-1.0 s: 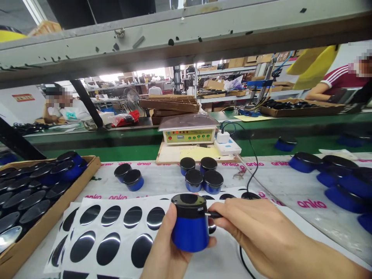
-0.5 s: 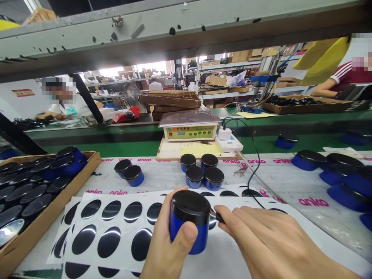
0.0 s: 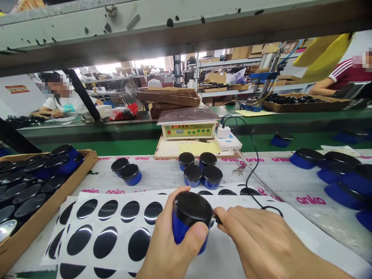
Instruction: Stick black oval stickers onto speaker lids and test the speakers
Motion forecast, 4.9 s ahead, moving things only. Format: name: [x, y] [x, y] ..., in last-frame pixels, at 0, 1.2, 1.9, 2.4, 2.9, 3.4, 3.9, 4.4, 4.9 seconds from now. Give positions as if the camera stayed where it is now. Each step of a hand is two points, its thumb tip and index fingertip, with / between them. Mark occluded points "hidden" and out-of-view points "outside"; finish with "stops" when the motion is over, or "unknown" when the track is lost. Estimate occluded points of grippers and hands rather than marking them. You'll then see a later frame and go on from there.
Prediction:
blue speaker with black lid: [192, 221] [218, 223] hidden hidden [193, 175] stops
blue speaker with black lid: [307, 159] [307, 159] [322, 158] [254, 173] [191, 214] [201, 217] [214, 219] [213, 227] [168, 172]
black charging cable: [219, 219] [246, 228] [309, 157] [280, 157] [219, 211] [229, 220] [236, 227] [237, 231] [249, 173]
left hand: [204, 218]/[186, 188] [218, 234]/[238, 209] [238, 175]/[236, 155] [200, 169]/[224, 172] [184, 200]/[199, 196] [224, 243]/[195, 185] [227, 240]/[211, 224] [222, 247]/[210, 205] [175, 178]/[171, 161]
right hand: [241, 221]/[219, 222] [242, 232]/[231, 235] [292, 160]/[304, 161] [249, 184]/[246, 156] [230, 216]/[225, 224] [239, 219]/[223, 228] [235, 225]/[235, 239] [231, 234]/[234, 246] [244, 178]/[247, 184]

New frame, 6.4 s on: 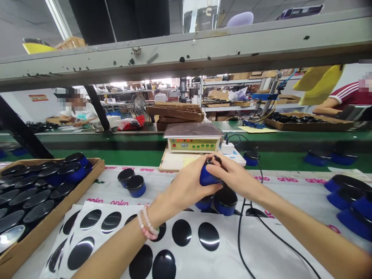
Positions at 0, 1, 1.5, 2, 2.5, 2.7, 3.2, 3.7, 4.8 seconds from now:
blue speaker with black lid: [210, 172] [142, 169] stops
blue speaker with black lid: hidden [191, 174] [201, 175] [201, 175] [202, 173] [202, 169] [222, 179] [152, 176] [154, 176]
blue speaker with black lid: [225, 201] [225, 201] [225, 201] [228, 196] [231, 198] [231, 198] [231, 198] [231, 195] [228, 195]
blue speaker with black lid: hidden [227, 178] [219, 178] stops
blue speaker with black lid: hidden [180, 191] [180, 191] [190, 186] stops
black charging cable: [221, 163] [231, 174] [233, 174] [233, 187] [226, 172] [230, 168] [233, 167] [246, 186] [315, 143]
left hand: [221, 183]/[220, 160] [191, 173]/[187, 164] [195, 186]/[189, 167] [197, 195]/[198, 174] [206, 172]/[203, 166] [210, 174]/[206, 161] [223, 191]/[222, 161] [158, 176]/[156, 166] [204, 216]/[206, 200]
right hand: [208, 163]/[215, 168] [218, 179]/[228, 180] [219, 181]/[228, 181] [224, 201]/[231, 196] [215, 178]/[226, 179] [219, 172]/[225, 174] [216, 172]/[216, 170] [233, 191]/[247, 193] [271, 159]/[276, 156]

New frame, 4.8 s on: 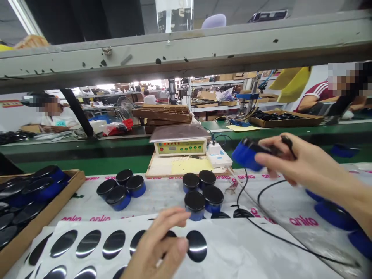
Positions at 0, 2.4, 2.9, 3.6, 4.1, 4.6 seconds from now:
blue speaker with black lid: [213, 198] [213, 198] [219, 196] [221, 201] stops
blue speaker with black lid: [191, 184] [191, 184] [191, 184] [192, 183] [192, 176] [189, 175]
blue speaker with black lid: [250, 155] [152, 207] [171, 198] [171, 206] stops
black charging cable: [287, 142] [268, 227] [227, 188] [224, 173] [209, 166] [211, 169]
left hand: [183, 231]/[188, 210] [167, 218]/[163, 188] [203, 223]/[198, 191] [195, 188]/[196, 174] [206, 190]/[187, 146] [197, 182]/[189, 154]
right hand: [249, 160]/[255, 156] [248, 229]/[252, 235] [217, 199]/[224, 195] [214, 182]/[225, 182] [193, 174]/[195, 165] [197, 180]/[205, 180]

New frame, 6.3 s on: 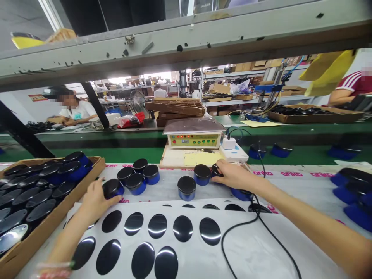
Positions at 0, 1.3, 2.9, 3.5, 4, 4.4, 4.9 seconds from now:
blue speaker with black lid: [187, 188] [204, 182] [157, 187] stops
blue speaker with black lid: [257, 151] [257, 151] hidden [187, 227] [201, 239] [196, 239] [206, 230]
black charging cable: [221, 168] [212, 166] hidden [251, 217] [230, 239] [223, 236] [234, 240]
right hand: [214, 177]/[221, 174] [198, 171]/[200, 173] unknown

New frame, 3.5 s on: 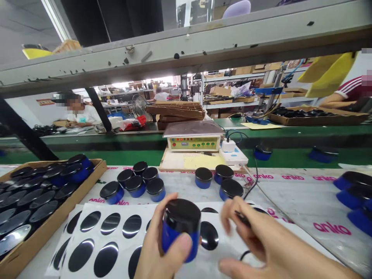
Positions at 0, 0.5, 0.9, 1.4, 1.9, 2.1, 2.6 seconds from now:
blue speaker with black lid: [181, 229] [194, 239] [188, 240] [198, 230] [207, 232] [208, 229] [200, 193]
black charging cable: [243, 219] [222, 241] [217, 238] [227, 242] [231, 245] [235, 247] hidden
left hand: [189, 233]/[176, 197] [177, 212]/[198, 210] [181, 221]/[189, 211] [225, 266]/[225, 227] [207, 247]/[235, 245] [205, 241]/[228, 236] [201, 200]/[205, 174]
right hand: [224, 249]/[220, 227] [222, 243]/[222, 251] [219, 244]/[213, 242] [227, 239]/[221, 249] [238, 249]/[225, 258] [233, 249]/[229, 263] unknown

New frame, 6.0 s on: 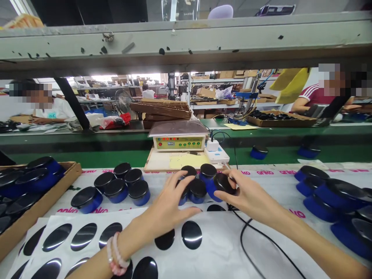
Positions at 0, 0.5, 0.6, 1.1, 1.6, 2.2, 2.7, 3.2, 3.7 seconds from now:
blue speaker with black lid: [223, 186] [206, 207] [202, 207] [159, 198] [119, 192] [77, 185] stops
blue speaker with black lid: [181, 191] [177, 189] [177, 189] [177, 189] [177, 189] [181, 190] [187, 187] [191, 194] [190, 200]
black charging cable: [234, 179] [231, 195] [230, 199] [194, 189] [208, 167] [208, 178] [208, 180] [208, 181] [196, 187]
left hand: [198, 210]/[194, 176] [222, 228]/[221, 196] [217, 226]/[214, 196] [158, 203]/[155, 172] unknown

